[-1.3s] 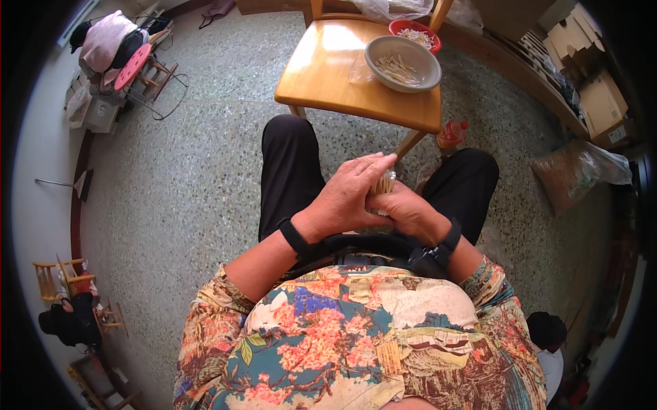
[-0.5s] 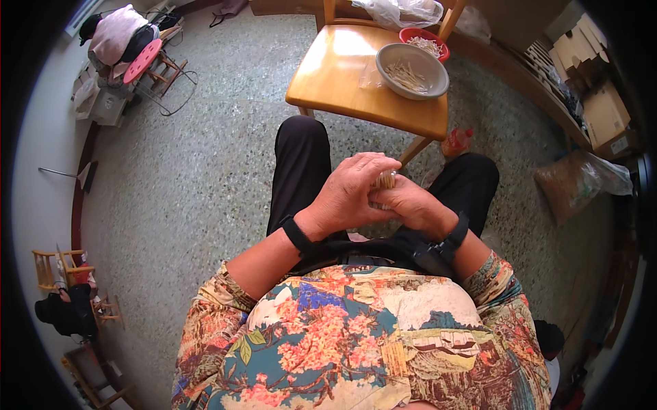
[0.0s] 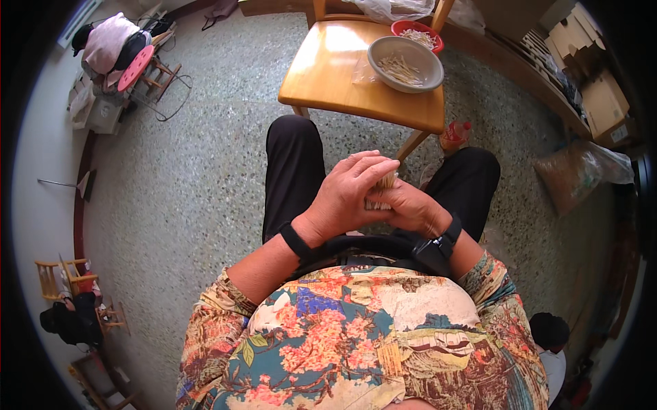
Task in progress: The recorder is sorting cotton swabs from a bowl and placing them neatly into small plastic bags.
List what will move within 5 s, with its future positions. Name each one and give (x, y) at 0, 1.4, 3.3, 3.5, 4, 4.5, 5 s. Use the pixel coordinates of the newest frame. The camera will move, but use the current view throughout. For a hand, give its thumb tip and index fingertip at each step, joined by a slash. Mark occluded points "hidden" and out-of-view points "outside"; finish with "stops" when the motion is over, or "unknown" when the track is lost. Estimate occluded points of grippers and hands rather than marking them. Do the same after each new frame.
bundle of cotton swabs: (382, 191) (402, 165) (387, 188) (389, 182) (375, 199) (376, 206) (381, 200)
left hand: (387, 207)/(395, 163) (369, 175)/(366, 175) (385, 213)/(390, 155) (382, 183)/(390, 161) (390, 199)/(398, 184) (383, 174)/(392, 171) (374, 189)/(377, 176)
right hand: (367, 189)/(354, 179) (400, 156)/(390, 153) (372, 194)/(363, 185) (374, 191)/(366, 182) (362, 223)/(358, 217) (358, 215)/(356, 218) (364, 207)/(359, 206)

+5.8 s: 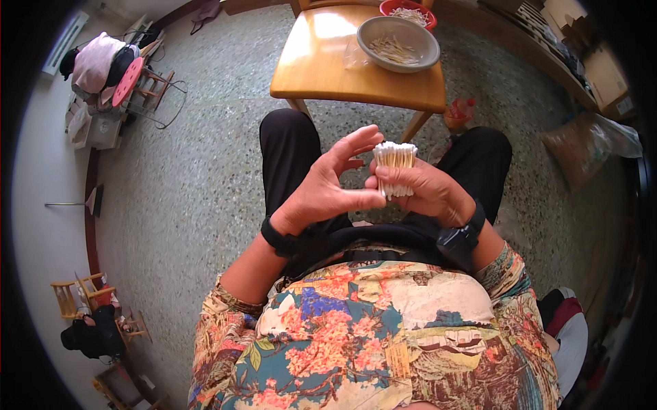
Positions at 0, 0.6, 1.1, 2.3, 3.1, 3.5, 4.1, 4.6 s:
bundle of cotton swabs: (394, 169) (389, 176) (388, 175) (387, 188) (394, 171) (390, 177) (392, 185) (396, 176)
left hand: (381, 190)/(372, 128) (389, 202)/(394, 136) (387, 205)/(394, 141) (324, 122)/(333, 114) (389, 207)/(395, 137) (381, 206)/(384, 142) (391, 216)/(409, 149) (386, 203)/(392, 140)
right hand: (382, 165)/(371, 162) (373, 177)/(362, 174) (370, 178)/(360, 174) (373, 197)/(365, 197) (380, 166)/(365, 164) (375, 180)/(361, 182) (370, 196)/(356, 182) (380, 180)/(367, 179)

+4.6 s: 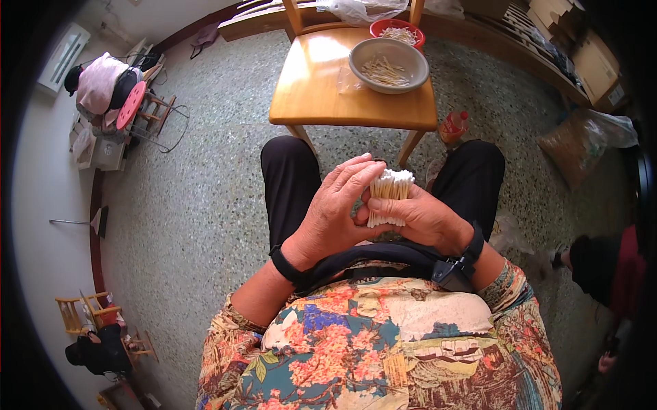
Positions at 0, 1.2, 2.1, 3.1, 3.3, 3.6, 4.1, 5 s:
bundle of cotton swabs: (389, 196) (388, 201) (469, 113) (446, 99) (431, 138) (410, 181) (399, 200) (420, 187)
left hand: (382, 222)/(384, 162) (392, 229)/(401, 174) (349, 50)/(335, 47) (380, 72)/(371, 42) (413, 181)/(411, 91) (406, 213)/(414, 144) (404, 230)/(417, 175) (314, 83)/(316, 81)
right hand: (374, 200)/(362, 200) (365, 209)/(357, 199) (460, 104)/(458, 102) (438, 91)/(430, 88) (423, 132)/(410, 127) (399, 181)/(387, 176) (380, 202)/(369, 189) (411, 179)/(405, 181)

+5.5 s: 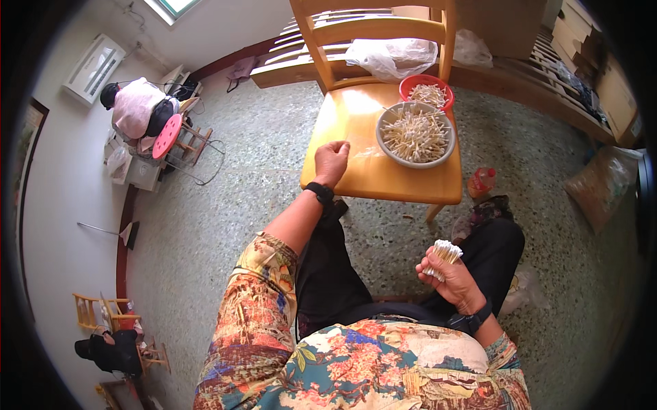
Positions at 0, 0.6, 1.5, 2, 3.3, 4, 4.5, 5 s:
bundle of cotton swabs: (441, 259) (427, 269) (459, 262) (429, 276) (435, 274) (427, 280) (430, 272) (431, 275)
small clear plastic bag: (363, 150) (402, 278) (413, 269) (411, 248) (441, 255) (420, 249) (407, 266) (409, 267)
left hand: (348, 145)/(346, 144) (393, 267)/(399, 267) (406, 256)/(403, 254) (417, 260)/(418, 248) (413, 278)/(412, 273) (408, 280)/(405, 275) (391, 241)/(391, 239) (396, 246)/(396, 245)
right hand: (432, 255)/(429, 253) (412, 277)/(403, 262) (441, 263)/(439, 258) (434, 278)/(435, 264) (422, 282)/(410, 266) (432, 286)/(411, 270) (423, 279)/(425, 256) (432, 280)/(430, 258)

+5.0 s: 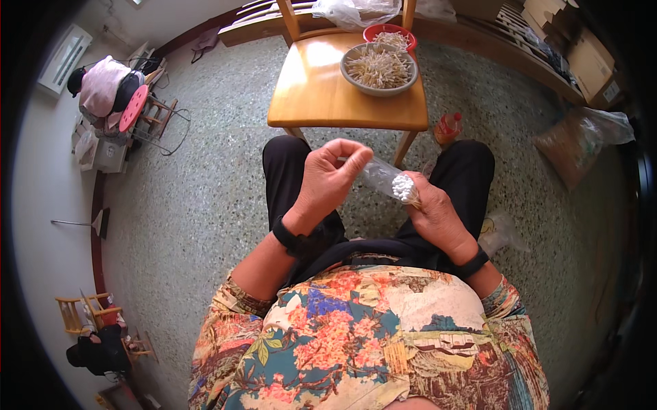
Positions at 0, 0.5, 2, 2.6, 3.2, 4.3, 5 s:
bundle of cotton swabs: (407, 191) (417, 190) (397, 169) (396, 170) (395, 170) (392, 203) (390, 215)
small clear plastic bag: (382, 176) (392, 156) (389, 141) (387, 136) (380, 146) hidden (391, 212)
left hand: (367, 155)/(367, 157) (368, 158)/(371, 154) (394, 183)/(392, 172) (394, 183)/(392, 175) (395, 189)/(397, 182) (379, 216)/(392, 188) (401, 231)/(411, 215)
right hand: (408, 198)/(403, 172) (405, 198)/(397, 182) (384, 184)/(388, 152) (390, 181)/(397, 144) (389, 183)/(401, 141) (378, 224)/(375, 194) (423, 200)/(390, 154)

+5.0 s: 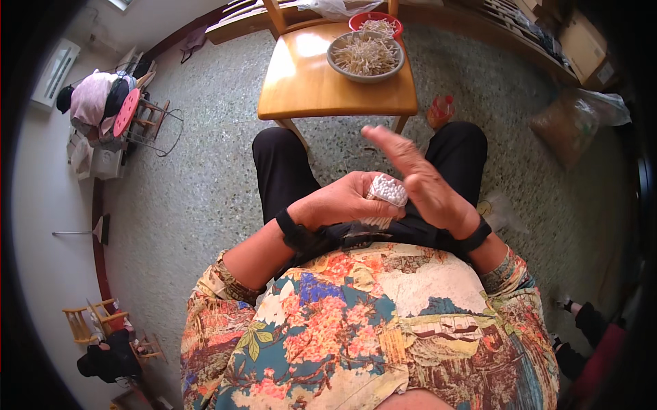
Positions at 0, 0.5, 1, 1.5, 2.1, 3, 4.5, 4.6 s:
bundle of cotton swabs: (383, 198) (378, 199) (373, 158) (377, 169) (364, 85) (362, 85) (369, 90) (369, 88)
small clear plastic bag: (384, 195) (378, 201) (379, 165) (377, 169) (364, 85) (362, 86) (370, 90) (369, 87)
grey bowl of cotton swabs: (365, 56) (365, 56) (365, 56) (365, 56) (369, 64) (338, 44) stops
left hand: (394, 213)/(404, 197) (394, 201)/(409, 172) (391, 161)/(389, 128) (394, 181)/(406, 172) (381, 92)/(385, 86) (378, 94)/(375, 89) (381, 93)/(381, 79) (381, 94)/(378, 70)
right hand: (412, 180)/(377, 137) (428, 230)/(394, 163) (377, 183)/(391, 144) (382, 183)/(373, 176) (415, 72)/(409, 72) (367, 100)/(362, 71) (382, 80)/(380, 71) (383, 81)/(382, 78)

